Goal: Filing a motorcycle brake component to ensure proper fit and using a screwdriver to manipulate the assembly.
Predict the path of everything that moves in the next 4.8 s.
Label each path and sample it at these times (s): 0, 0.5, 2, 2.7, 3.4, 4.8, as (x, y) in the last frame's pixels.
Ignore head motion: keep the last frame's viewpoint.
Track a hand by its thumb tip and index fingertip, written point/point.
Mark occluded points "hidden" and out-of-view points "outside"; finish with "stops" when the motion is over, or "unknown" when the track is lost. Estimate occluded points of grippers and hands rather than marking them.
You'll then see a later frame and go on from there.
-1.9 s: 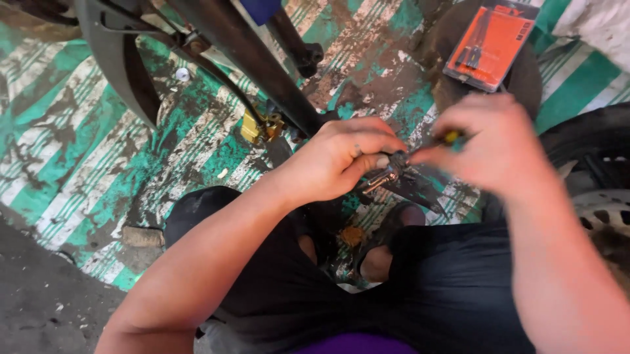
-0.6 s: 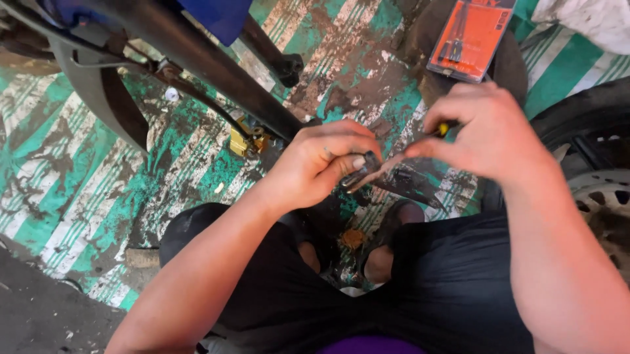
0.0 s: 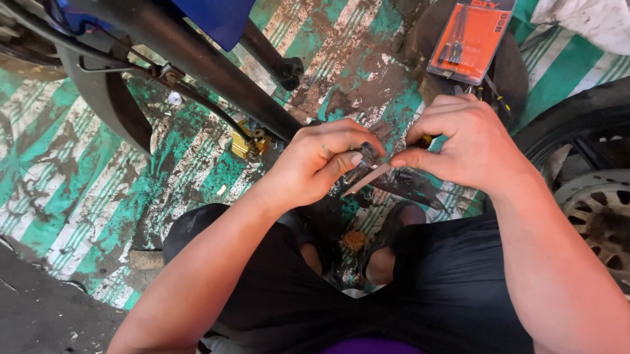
flat metal file with yellow-black handle: (388, 166) (391, 159) (400, 159) (398, 159) (403, 157) (390, 178)
brake caliper bracket with two metal pins: (362, 162) (365, 167) (371, 178) (373, 180) (379, 180) (376, 172)
left hand: (357, 161)/(377, 154) (359, 165)/(374, 152) (364, 172)/(380, 162) (367, 173)/(383, 165) (370, 175)/(388, 167) (366, 172)/(380, 157)
right hand: (398, 165)/(412, 145) (392, 166)/(406, 148) (394, 171)/(405, 149) (408, 163)/(422, 148) (409, 168)/(428, 157) (401, 179)/(425, 162)

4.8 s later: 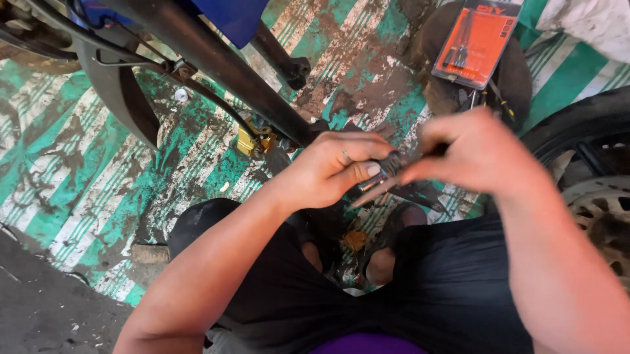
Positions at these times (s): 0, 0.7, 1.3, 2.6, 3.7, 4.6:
flat metal file with yellow-black handle: (398, 179) (476, 102) (442, 104) (443, 110) (438, 114) (433, 119)
brake caliper bracket with two metal pins: (385, 172) (358, 164) (374, 168) (370, 172) (369, 173) (360, 179)
left hand: (375, 172)/(389, 157) (356, 162)/(371, 154) (369, 160)/(383, 150) (342, 145)/(349, 123) (341, 142)/(344, 124) (354, 163)/(362, 160)
right hand: (408, 180)/(433, 165) (470, 120)/(470, 123) (401, 174)/(395, 150) (398, 176)/(381, 158) (396, 173)/(378, 159) (388, 174)/(376, 160)

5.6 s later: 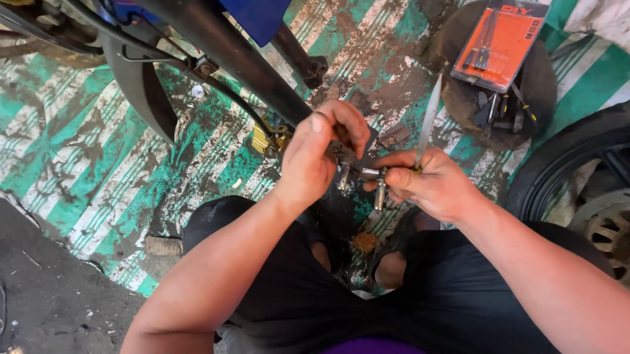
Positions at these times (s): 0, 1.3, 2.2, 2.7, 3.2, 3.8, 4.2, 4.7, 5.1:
flat metal file with yellow-black handle: (428, 123) (416, 127) (377, 196) (410, 161) (409, 154) (422, 162) (373, 226) (371, 223) (417, 169)
brake caliper bracket with two metal pins: (360, 172) (354, 172) (352, 204) (360, 205) (360, 211) (366, 214) (368, 212) stops
left hand: (313, 115)/(362, 134) (331, 109)/(338, 133) (378, 168)/(373, 187) (386, 168)/(380, 191) (394, 177)/(384, 204) (396, 183)/(383, 210) (396, 177)/(382, 206) (398, 171)/(382, 205) (399, 178)/(385, 207)
right hand: (388, 174)/(373, 165) (389, 173)/(371, 169) (401, 177)/(408, 173) (408, 162)/(414, 165) (405, 139)/(415, 149) (424, 142)/(415, 125) (420, 153)/(405, 136) (413, 147)/(404, 133) (426, 146)/(416, 132)

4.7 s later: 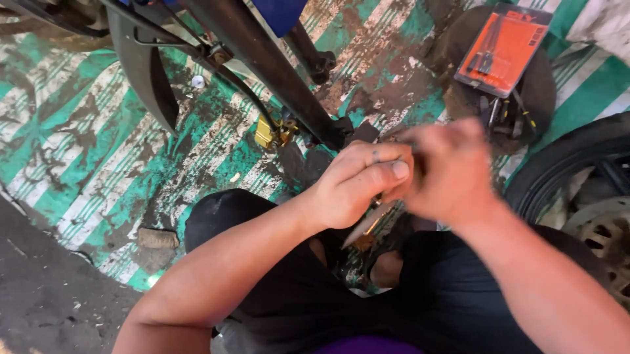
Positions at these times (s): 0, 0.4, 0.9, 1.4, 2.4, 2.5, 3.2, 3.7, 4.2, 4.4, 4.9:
flat metal file with yellow-black handle: (372, 218) (420, 167) (386, 203) (375, 215) (365, 220) (370, 216) (403, 184) (427, 161) (430, 168) (378, 207) (435, 154)
left hand: (408, 166)/(389, 200) (408, 173)/(392, 202) (409, 169)/(385, 203) (416, 175)/(374, 195) (413, 189)/(372, 194) (411, 189)/(369, 193) (409, 184)/(366, 189) (410, 181)/(363, 185) (406, 179)/(358, 181) (413, 176)/(366, 185) (406, 170)/(362, 178)
right hand: (418, 145)/(409, 130) (431, 144)/(421, 130) (415, 147)/(411, 132) (421, 143)/(413, 128) (428, 144)/(420, 125) (431, 143)/(424, 126) (424, 144)/(422, 125) (432, 140)/(430, 122) (466, 125)/(454, 116) (423, 143)/(417, 130) (479, 110)/(469, 101)

